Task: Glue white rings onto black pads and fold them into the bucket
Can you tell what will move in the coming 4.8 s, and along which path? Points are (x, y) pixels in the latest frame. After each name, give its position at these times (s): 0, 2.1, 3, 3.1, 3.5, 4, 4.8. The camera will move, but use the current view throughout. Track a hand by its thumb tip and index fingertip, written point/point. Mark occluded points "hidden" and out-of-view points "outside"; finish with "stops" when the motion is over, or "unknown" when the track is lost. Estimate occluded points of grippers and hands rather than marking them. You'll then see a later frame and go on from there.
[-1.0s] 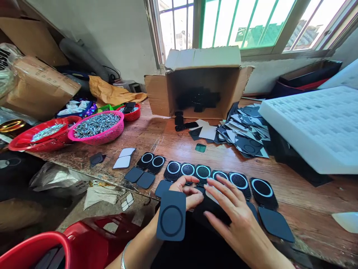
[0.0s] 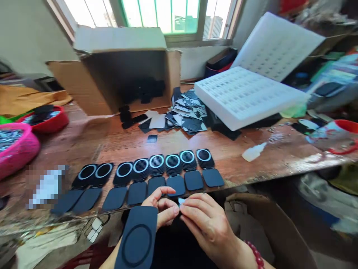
black cover sticker with embossed circle: (138, 239) (131, 254) (67, 207) (66, 206) (2, 252) (99, 250) (105, 251)
black cover sticker with embossed circle: hidden (178, 204) (135, 175) (136, 175) (138, 184) (149, 192) (155, 194)
hinged black pad with white ring: (77, 188) (77, 188) (77, 188) (75, 187) (68, 198) (139, 212) (144, 214)
left hand: (181, 207)/(173, 194) (169, 213)/(163, 205) (79, 193)/(68, 180) (80, 193)/(69, 180) (62, 196)/(72, 190) (137, 203)/(145, 194) (143, 203)/(150, 196)
right hand: (184, 215)/(178, 215) (181, 194)/(181, 190) (133, 180)/(142, 176) (134, 180)/(143, 177) (134, 185)/(141, 180) (148, 187)/(150, 186) (154, 188)/(157, 190)

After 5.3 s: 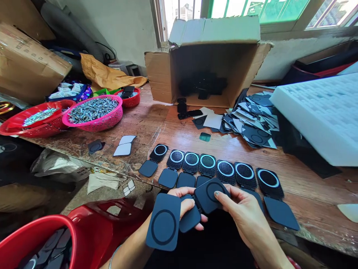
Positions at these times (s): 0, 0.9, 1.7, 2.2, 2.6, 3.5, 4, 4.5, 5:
black cover sticker with embossed circle: (164, 223) (172, 229) (169, 228) (170, 232) (129, 242) (88, 233) (150, 207) (154, 214) (178, 193)
black cover sticker with embossed circle: (211, 196) (207, 195) (212, 197) (218, 201) (174, 206) hidden hidden hidden hidden
hinged black pad with white ring: (198, 208) (191, 208) (197, 211) (201, 218) (123, 245) hidden hidden hidden hidden
left hand: (202, 199)/(203, 193) (200, 194)/(199, 194) (201, 196)/(203, 195) (208, 204)/(203, 204) (161, 209)/(164, 217) (107, 194)/(108, 191) (163, 181)/(161, 173) (156, 168)/(157, 161) (158, 161)/(150, 156)
right hand: (213, 190)/(212, 193) (212, 196)/(215, 198) (212, 193)/(216, 182) (228, 176)/(217, 193) unknown

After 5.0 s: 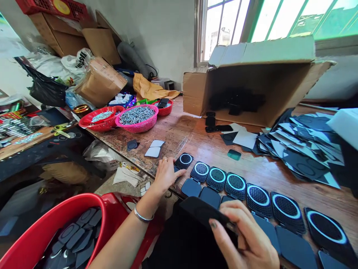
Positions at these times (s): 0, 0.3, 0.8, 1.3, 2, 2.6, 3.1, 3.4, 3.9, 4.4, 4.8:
black cover sticker with embossed circle: (206, 206) (219, 199) (231, 219) (272, 235) (243, 215) (255, 218) (226, 247) (223, 247) stops
hinged black pad with white ring: (180, 165) (177, 158) (202, 215) (232, 233) (209, 215) (198, 227) (205, 255) (204, 257) (204, 260) stops
left hand: (183, 169)/(176, 162) (180, 163)/(172, 163) (207, 213)/(205, 207) (239, 238)/(233, 228) (211, 215)/(214, 205) (201, 224)/(208, 218) (210, 251)/(225, 241) (209, 254)/(226, 245) (209, 258)/(225, 249) stops

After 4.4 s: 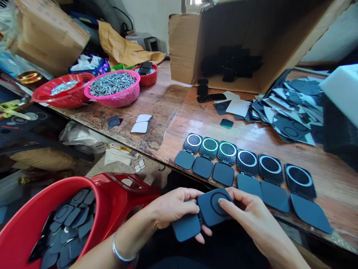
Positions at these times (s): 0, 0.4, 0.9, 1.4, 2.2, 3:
black cover sticker with embossed circle: (215, 207) (215, 207) (215, 207) (213, 200) (217, 187) (219, 187)
hinged black pad with white ring: (200, 217) (200, 217) (200, 217) (201, 213) (206, 201) (207, 203)
left hand: (205, 216)/(219, 206) (204, 215)/(219, 205) (209, 210)/(215, 207) (207, 204)/(216, 195) (215, 191)/(219, 179) (217, 193)/(220, 181)
right hand: (218, 197)/(219, 207) (218, 198)/(220, 208) (217, 198)/(215, 204) (222, 198)/(222, 199) (236, 182)/(236, 183) (236, 177)/(237, 186)

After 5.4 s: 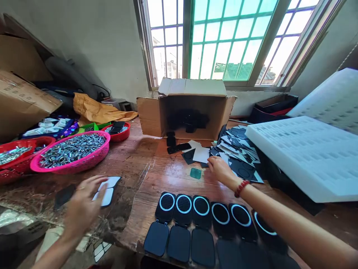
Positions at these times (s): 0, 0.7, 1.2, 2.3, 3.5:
plain black hinged pad: (179, 148) (182, 148) (163, 150) (152, 160) (148, 160)
black hinged pad with mesh face: hidden hidden hidden (196, 166) (162, 170)
right hand: (205, 164)/(206, 165) (215, 162)/(219, 163) (213, 156)/(220, 156) (196, 161)/(199, 156) (221, 148)/(217, 153)

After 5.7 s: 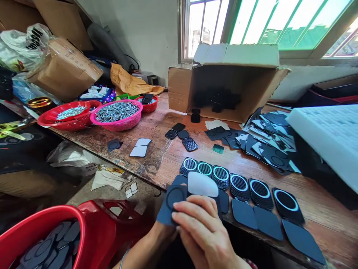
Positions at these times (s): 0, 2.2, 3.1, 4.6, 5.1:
hinged black pad with white ring: (185, 175) (185, 175) (185, 175) (202, 205) (203, 208)
black cover sticker with embossed circle: (172, 205) (185, 230) (174, 211) (176, 198) (178, 202)
black cover sticker with embossed circle: hidden hidden (209, 195) (219, 195) (220, 198)
left hand: (196, 189)/(197, 201) (225, 223)/(214, 215) (200, 198)/(197, 189) (206, 196)/(212, 191) (212, 200)/(211, 192)

